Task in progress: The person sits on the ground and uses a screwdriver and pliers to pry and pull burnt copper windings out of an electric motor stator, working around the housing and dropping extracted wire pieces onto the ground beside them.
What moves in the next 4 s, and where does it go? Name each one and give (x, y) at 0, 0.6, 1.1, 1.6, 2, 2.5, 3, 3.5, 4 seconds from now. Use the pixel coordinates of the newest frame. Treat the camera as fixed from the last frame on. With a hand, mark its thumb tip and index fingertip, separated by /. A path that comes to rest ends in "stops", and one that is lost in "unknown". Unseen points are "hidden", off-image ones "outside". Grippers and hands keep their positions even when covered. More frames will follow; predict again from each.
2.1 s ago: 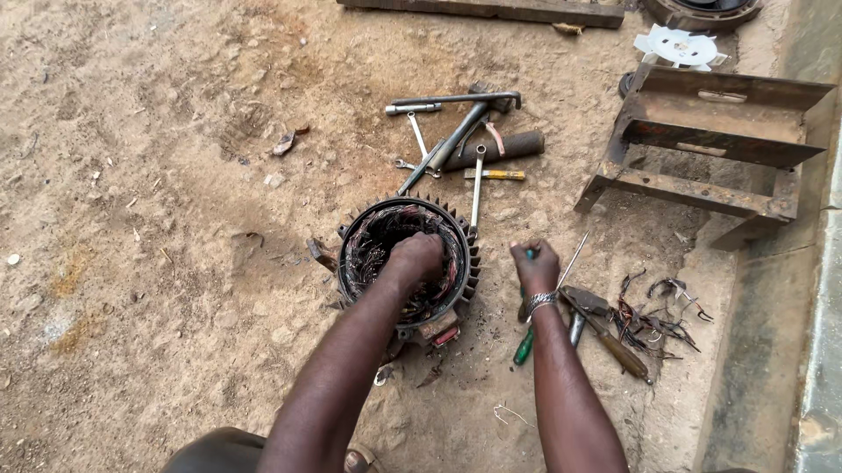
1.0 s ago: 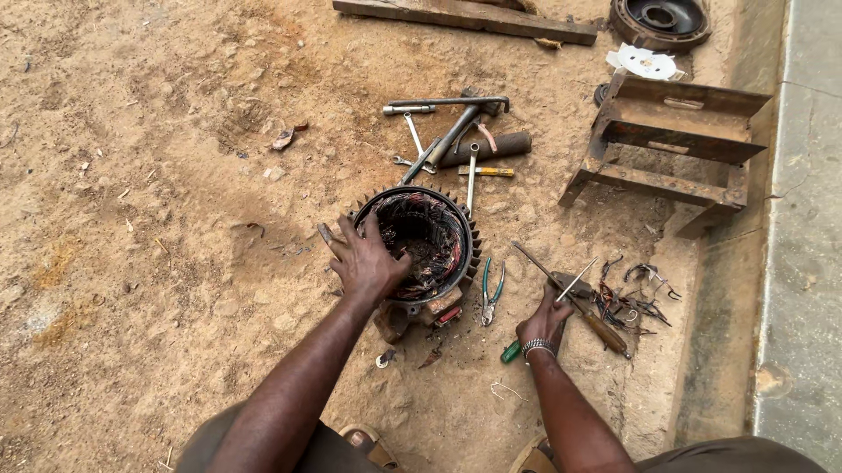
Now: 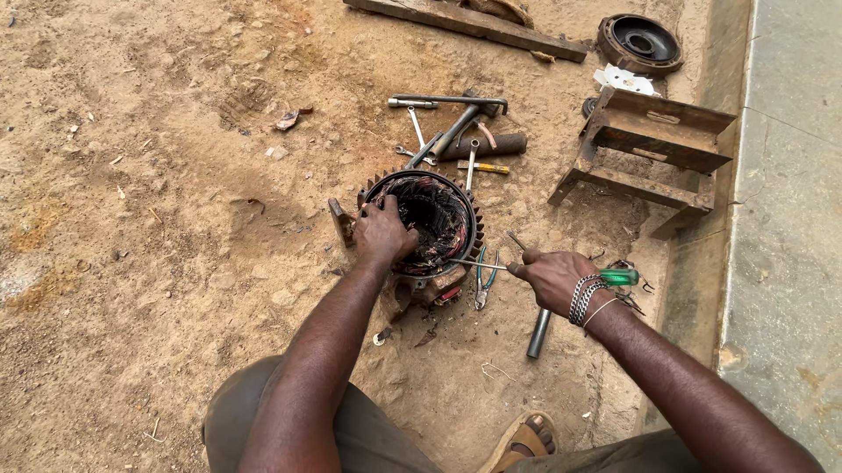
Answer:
green-handled screwdriver: (542, 272) (495, 313) (539, 302) (519, 292) (481, 316) (477, 318) (461, 316) (493, 280) (467, 246)
left hand: (414, 233)/(385, 204) (414, 237)/(386, 203) (413, 235)/(387, 206) (415, 236)/(389, 206) (419, 234)/(390, 208) (459, 227)/(458, 199) (392, 181)/(412, 145) (401, 199)/(367, 183) (404, 191)/(364, 178)
right hand: (549, 270)/(517, 269) (499, 318)/(485, 295) (544, 312)/(510, 288) (502, 292)/(502, 288) (479, 295)/(476, 273) (467, 318)/(474, 294) (461, 334)/(472, 295) (503, 304)/(494, 279) (516, 251)/(515, 242)

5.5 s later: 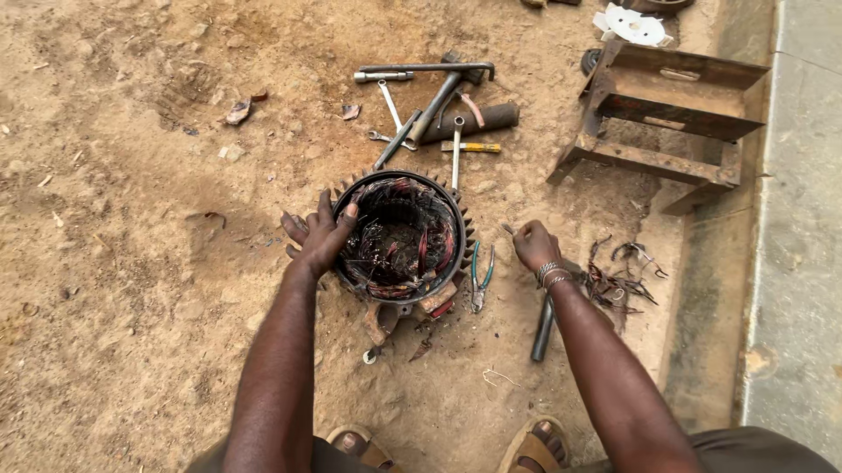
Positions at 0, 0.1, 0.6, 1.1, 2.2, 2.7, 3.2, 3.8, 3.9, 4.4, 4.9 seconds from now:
green-handled screwdriver: (553, 280) (539, 292) (557, 303) stops
teal-handled pliers: (480, 280) (480, 280) (507, 255) (484, 179) (468, 173) (497, 207) (465, 202) (441, 213) (439, 214) (451, 212) (460, 201)
left hand: (351, 209)/(321, 192) (347, 212)/(320, 197) (341, 191)/(319, 188) (458, 177)/(473, 151) (441, 167)/(428, 167) (380, 204)/(369, 209) (439, 171)/(433, 148) (440, 186)/(424, 153) (440, 185)/(426, 154) (444, 179)/(432, 162) (471, 208)/(424, 156)
right hand: (511, 227)/(520, 222) (492, 249)/(503, 234) (498, 239)/(505, 236) (474, 167)/(473, 166) (465, 139)/(463, 148) (499, 178)/(505, 170) (472, 186)/(480, 189) (466, 219)/(464, 218) (467, 218)/(465, 217) (457, 199)/(458, 194) (434, 185)/(433, 165)

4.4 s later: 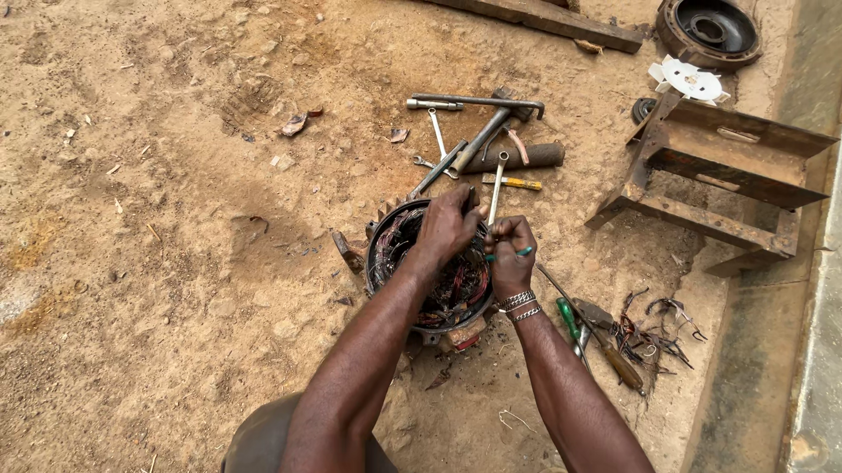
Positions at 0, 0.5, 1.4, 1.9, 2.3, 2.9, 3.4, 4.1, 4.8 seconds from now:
teal-handled pliers: (492, 250) (497, 242) (498, 250) (500, 245) (495, 224) (556, 233) (495, 263) (518, 298) (519, 321)
left hand: (485, 212)/(474, 194) (510, 246)/(468, 188) (512, 252)/(481, 198) (517, 266)/(471, 182) (512, 237)/(472, 194) (441, 259)/(435, 249) (406, 310)/(404, 315) (352, 274)/(323, 260) (374, 305)/(373, 301)
right hand: (496, 234)/(497, 230) (475, 219)/(475, 197) (468, 229)/(462, 211) (486, 213)/(467, 197) (470, 206)/(451, 208) (566, 195)/(563, 195) (487, 240)/(493, 241) (496, 275)/(511, 276) (467, 216)/(459, 194)

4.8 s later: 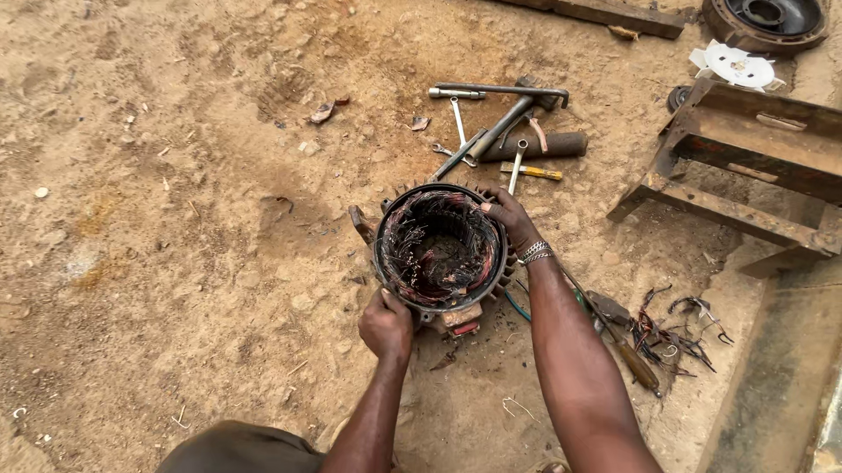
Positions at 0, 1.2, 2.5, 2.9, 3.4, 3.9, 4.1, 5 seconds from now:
finned electric motor stator with burnt windings: (441, 254) (457, 249) (463, 246) (461, 242) stops
green-handled screwdriver: (584, 306) hidden (579, 326) (603, 274) (613, 410) (583, 430) (601, 421) (544, 411)
left hand: (385, 286)/(385, 283) (392, 276)/(391, 263) (403, 274)/(402, 268) (403, 257)/(395, 253) (490, 310)/(483, 261) (474, 299)/(475, 260) (477, 293)/(481, 258) (460, 304)/(473, 259)
right hand: (480, 203)/(475, 182) (506, 201)/(528, 180) (568, 292)/(577, 275) (627, 210)/(623, 227) (618, 323)/(612, 334) (574, 383)/(571, 377) (592, 391)/(589, 381) (546, 417)/(540, 414)

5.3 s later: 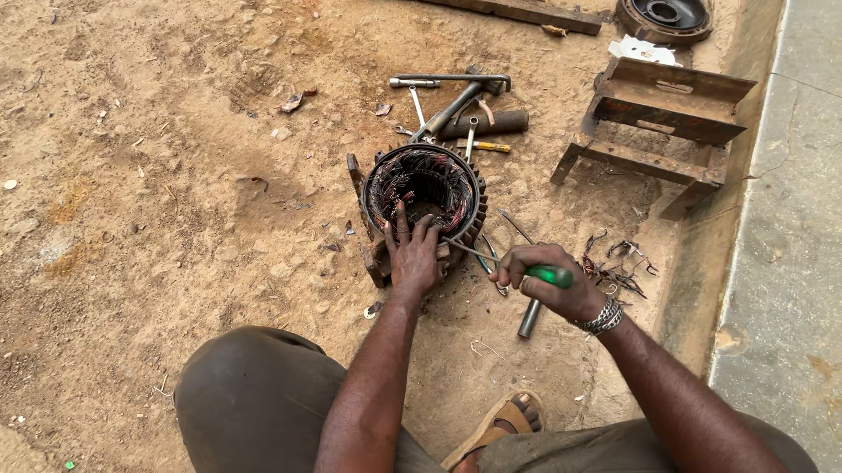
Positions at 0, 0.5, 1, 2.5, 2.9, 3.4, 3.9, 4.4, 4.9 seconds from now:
green-handled screwdriver: (505, 263) (506, 263) (481, 310) (462, 269) (465, 252) (474, 209) (414, 160) (542, 246) (515, 280)
left hand: (431, 266)/(437, 225) (419, 262)/(436, 226) (427, 265)/(436, 223) (433, 265)/(438, 222) (455, 278)/(450, 230) (456, 294)/(453, 237) (454, 282)/(449, 227) (450, 272)/(454, 228) (454, 275)/(448, 236)
right hand: (523, 287)/(522, 289) (529, 284)/(531, 287) (494, 349)/(487, 348) (455, 318)/(465, 310) (459, 283)/(471, 286) (479, 199)/(482, 223) (380, 144)/(400, 165) (521, 217)/(534, 208) (488, 280)/(489, 266)

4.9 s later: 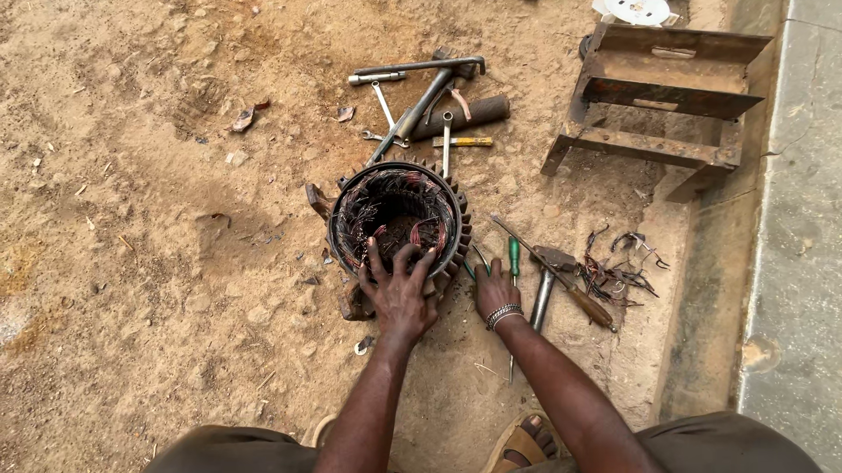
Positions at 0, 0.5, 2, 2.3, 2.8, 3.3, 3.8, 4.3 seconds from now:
teal-handled pliers: (483, 273) (509, 244) (436, 214) (454, 208) (458, 202) (441, 207) (435, 216) (408, 196)
left hand: (444, 294)/(432, 254) (428, 286)/(437, 244) (440, 168)/(433, 152) (479, 191)/(432, 148) (480, 213)/(445, 160) (461, 202)/(430, 160) (457, 238)/(434, 150) (426, 184)/(407, 163)
right hand: (484, 286)/(483, 270) (510, 230)/(507, 234) (459, 219)/(457, 216) (459, 211)/(461, 200) (452, 181)/(443, 156) (426, 169)/(408, 167) (422, 185)/(418, 169) (398, 171)/(409, 181)

